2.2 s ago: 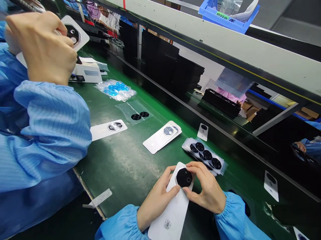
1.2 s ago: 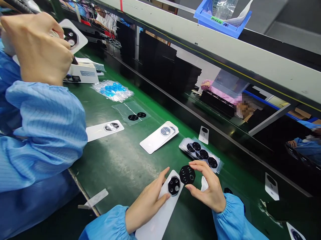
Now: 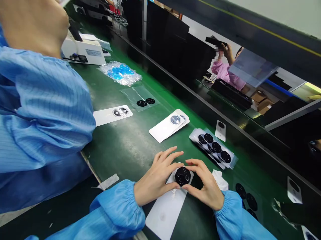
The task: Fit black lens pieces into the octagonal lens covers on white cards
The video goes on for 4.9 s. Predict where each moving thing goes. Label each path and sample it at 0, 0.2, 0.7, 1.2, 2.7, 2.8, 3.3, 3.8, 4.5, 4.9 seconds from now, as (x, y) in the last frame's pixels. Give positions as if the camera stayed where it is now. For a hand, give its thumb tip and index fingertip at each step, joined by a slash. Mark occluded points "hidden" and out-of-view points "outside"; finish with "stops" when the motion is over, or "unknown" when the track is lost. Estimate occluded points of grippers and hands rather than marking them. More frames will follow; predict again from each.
black lens piece: (183, 176) (183, 176) (183, 177) (183, 174) (208, 202) (207, 201) (210, 210) (203, 193) (200, 189) (200, 189)
small white wiping cloth: (220, 179) (220, 179) (220, 179) (220, 179) (215, 189) (215, 190) (214, 190) (222, 190) (205, 209) (207, 203)
left hand: (180, 184)/(186, 166) (180, 183)/(186, 166) (181, 182)/(186, 168) (181, 179)/(186, 168) (206, 224)/(211, 194) (204, 222)/(209, 193) outside/(211, 201) (202, 209)/(205, 185) (201, 201)/(201, 183) (199, 198)/(199, 183)
right hand: (184, 186)/(185, 169) (184, 185)/(184, 169) (184, 186)/(185, 165) (234, 180)/(230, 179) (216, 188)/(208, 188) (217, 189)/(209, 188) (215, 191)/(204, 180) (223, 187)/(216, 188) (205, 200)/(205, 207) (204, 201)/(204, 207)

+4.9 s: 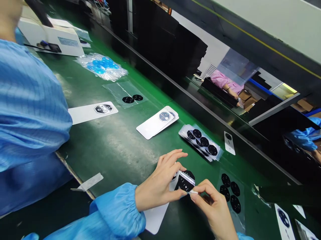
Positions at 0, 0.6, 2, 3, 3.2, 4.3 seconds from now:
small white wiping cloth: (194, 193) (190, 195) (193, 182) (190, 192) (190, 191) (194, 188)
right hand: (191, 192)/(191, 197) (190, 192)/(191, 198) (200, 190)/(192, 189) (190, 188)/(191, 193) (189, 188)/(191, 193) (191, 188)/(193, 190)

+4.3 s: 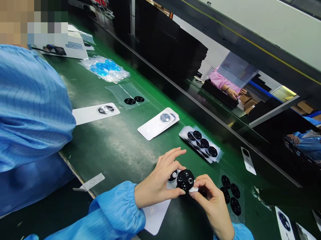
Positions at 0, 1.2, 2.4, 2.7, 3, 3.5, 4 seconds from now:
white card with octagonal lens cover: (160, 202) (160, 202) (160, 202) (161, 205) (167, 211) (183, 207) (187, 201)
black lens piece: hidden (176, 174) (180, 176) (187, 190) (186, 188) (194, 177) (193, 175)
small white wiping cloth: (194, 189) (197, 184) (203, 186) stops
right hand: (191, 189)/(193, 191) (203, 182)/(202, 185) (181, 184)/(180, 172) (187, 188)/(183, 188) (185, 192)/(182, 190) (196, 186)/(197, 172) (195, 184)/(195, 169)

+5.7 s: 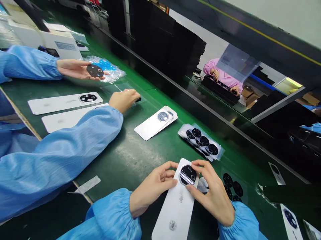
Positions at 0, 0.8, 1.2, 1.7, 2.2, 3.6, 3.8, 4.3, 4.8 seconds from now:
white card with octagonal lens cover: (177, 203) (175, 201) (175, 202) (175, 201) (172, 204) (169, 192) (168, 193) (168, 191) (166, 193)
black lens piece: (188, 175) (187, 175) (187, 175) (186, 175) (184, 176) (180, 167) stops
left hand: (183, 181)/(183, 171) (181, 181)/(182, 169) (181, 181)/(183, 169) (183, 174)/(183, 170) (182, 172)/(180, 174) (179, 163)/(177, 164) (179, 163)/(176, 165) (180, 163)/(178, 164) (181, 166)/(178, 165)
right hand: (191, 184)/(190, 170) (190, 184)/(189, 169) (191, 184)/(189, 169) (191, 181)/(188, 168) (188, 182)/(185, 171) (181, 174)/(181, 163) stops

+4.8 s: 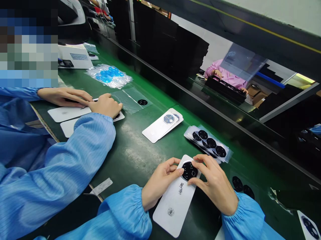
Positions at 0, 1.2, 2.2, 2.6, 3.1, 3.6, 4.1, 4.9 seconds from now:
white card with octagonal lens cover: (176, 195) (176, 197) (178, 198) (179, 195) (185, 202) (189, 207) (199, 212) (209, 215)
black lens piece: (190, 171) (189, 172) (189, 172) (189, 172) (194, 176) (200, 181) (207, 188) (217, 186)
left hand: (190, 168)/(186, 167) (188, 167)/(186, 168) (189, 169)/(186, 169) (192, 175)/(187, 169) (201, 182)/(193, 170) (206, 189)/(200, 177) (217, 179)/(201, 181) (224, 199)/(216, 184)
right hand: (190, 176)/(190, 167) (197, 167)/(195, 162) (196, 170)/(194, 169) (197, 170)/(196, 171) (205, 172)/(202, 174) (206, 174)/(210, 182) (212, 175)/(214, 185) (227, 174)/(224, 183)

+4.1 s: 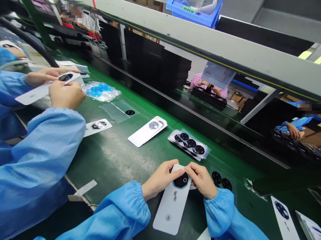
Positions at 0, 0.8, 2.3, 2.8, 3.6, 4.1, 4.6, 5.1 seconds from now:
white card with octagonal lens cover: (173, 199) (187, 221) (197, 200) (218, 224) (227, 234) (245, 224) (251, 182) (254, 167)
black lens piece: (181, 179) (195, 189) (202, 175) (221, 188) (228, 196) (241, 192) (248, 169) (251, 160)
white card with octagonal lens cover: (205, 236) (205, 236) (205, 236) (205, 236) (205, 236) (205, 236) (205, 236) outside
left hand: (188, 169)/(176, 174) (191, 183)/(188, 174) unknown
right hand: (185, 167)/(189, 177) (196, 163)/(197, 174) (201, 158)/(202, 169) (215, 160)/(217, 172) (216, 164)/(218, 176) (227, 210)/(229, 211) unknown

